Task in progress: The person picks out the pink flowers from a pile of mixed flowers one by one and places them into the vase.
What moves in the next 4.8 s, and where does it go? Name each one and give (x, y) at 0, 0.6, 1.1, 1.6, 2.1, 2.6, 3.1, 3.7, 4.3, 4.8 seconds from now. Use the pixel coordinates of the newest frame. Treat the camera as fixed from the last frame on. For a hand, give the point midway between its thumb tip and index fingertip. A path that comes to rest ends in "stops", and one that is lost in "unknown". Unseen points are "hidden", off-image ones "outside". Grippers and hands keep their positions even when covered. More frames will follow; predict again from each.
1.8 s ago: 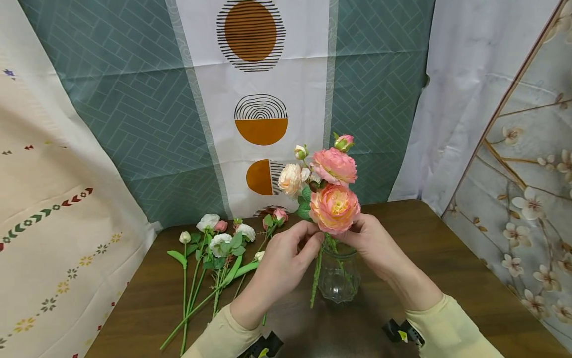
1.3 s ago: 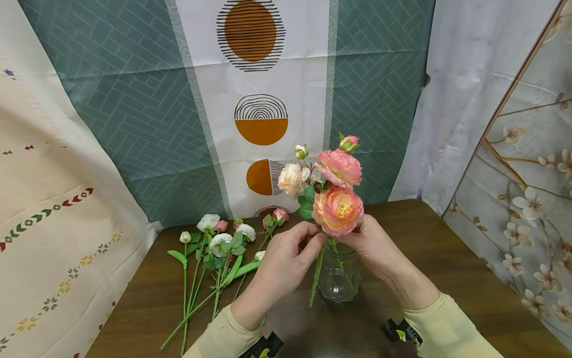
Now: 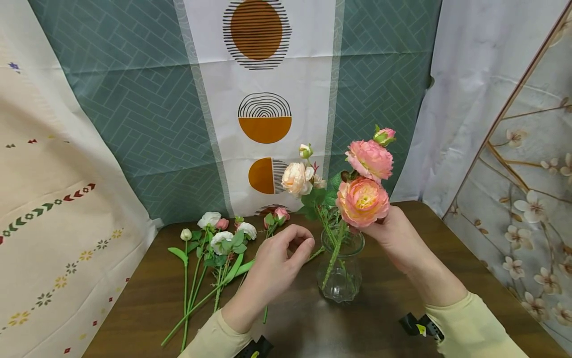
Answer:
pink-orange peony stem with two blooms and a bud: (363, 195) (376, 184) (380, 175) (384, 166) (387, 161) (387, 159) (377, 163) (362, 180) (353, 194) (347, 199)
left hand: (311, 243) (305, 243) (311, 246) (320, 251) (329, 251) (335, 251) (339, 250) stops
right hand: (346, 212) (360, 205) (364, 196) (368, 189) (369, 184) (371, 182) (367, 184) (356, 200) (353, 210) (350, 216)

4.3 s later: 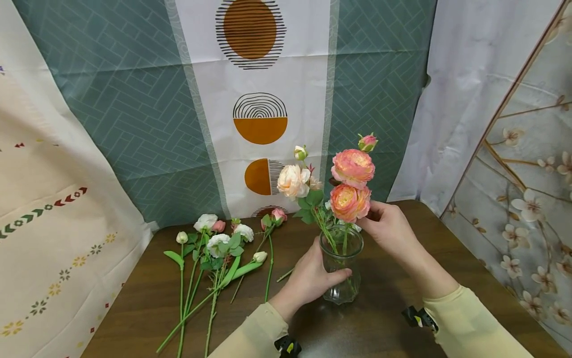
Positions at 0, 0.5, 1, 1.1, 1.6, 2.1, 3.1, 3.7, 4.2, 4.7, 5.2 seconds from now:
pink-orange peony stem with two blooms and a bud: (350, 196) (344, 202) (341, 204) (341, 205) (336, 207) (334, 208) (332, 215) (332, 216) (333, 218) stops
right hand: (351, 212) (347, 219) (345, 224) (344, 223) (342, 225) (341, 229) (341, 230) (341, 233) (341, 238) stops

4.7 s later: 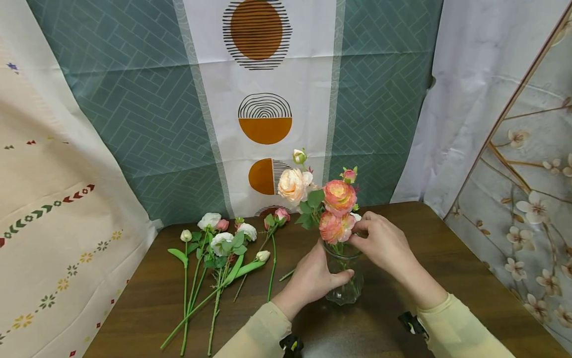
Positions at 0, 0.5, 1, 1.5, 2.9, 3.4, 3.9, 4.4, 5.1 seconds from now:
pink-orange peony stem with two blooms and a bud: (337, 218) (337, 221) (336, 220) (335, 222) (339, 224) (348, 228) (352, 230) (352, 230) (343, 227)
left hand: (342, 251) (342, 251) (342, 251) (342, 251) (336, 252) (304, 256) (286, 253) (274, 246) (272, 246)
right hand: (347, 238) (349, 240) (350, 233) (345, 232) (346, 234) (355, 232) (361, 232) (364, 234) (350, 234)

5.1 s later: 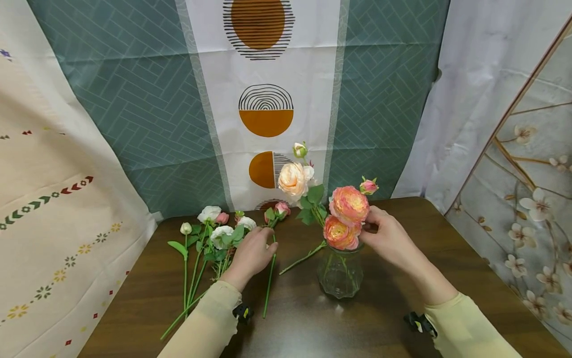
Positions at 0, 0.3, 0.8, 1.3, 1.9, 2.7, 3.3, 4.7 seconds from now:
left hand: (272, 240) (272, 240) (269, 240) (260, 239) (262, 237) (260, 239) (261, 241) (260, 236)
right hand: (351, 230) (344, 228) (345, 219) (348, 222) (354, 226) (356, 234) (348, 238) (340, 248)

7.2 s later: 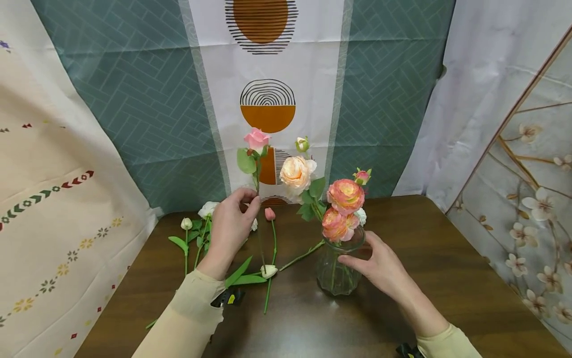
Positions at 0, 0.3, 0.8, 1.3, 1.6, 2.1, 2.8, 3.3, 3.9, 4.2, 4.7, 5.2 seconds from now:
pink rose with a long leafy stem: (258, 195) (258, 197) (265, 199) (281, 205) (291, 212) (306, 219) (312, 224) (312, 225) (316, 225) (320, 225) (337, 217) (359, 209)
left hand: (256, 199) (257, 202) (266, 207) (278, 215) (289, 221) (303, 229) (310, 233) (311, 235) (314, 238) (314, 239) (305, 239) (302, 242)
right hand: (340, 247) (345, 247) (356, 246) (365, 244) (362, 241) (337, 234) (316, 223) (314, 221) (316, 222) (321, 222) (336, 217) (357, 210)

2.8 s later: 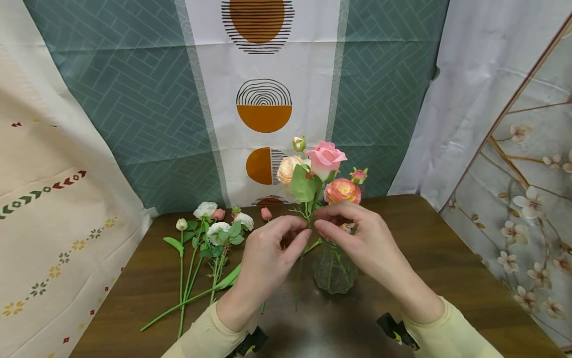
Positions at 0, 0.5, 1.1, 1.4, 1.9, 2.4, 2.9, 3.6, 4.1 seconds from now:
pink rose with a long leafy stem: (309, 223) (310, 224) (313, 224) (317, 224) (334, 216) (356, 207) (371, 200) (387, 191) (403, 177)
left hand: (307, 232) (309, 234) (311, 237) (311, 238) (303, 238) (300, 241) (311, 243) (323, 245) (328, 247)
right hand: (314, 222) (312, 220) (314, 221) (319, 221) (333, 216) (354, 209) (370, 202) (387, 193) (404, 180)

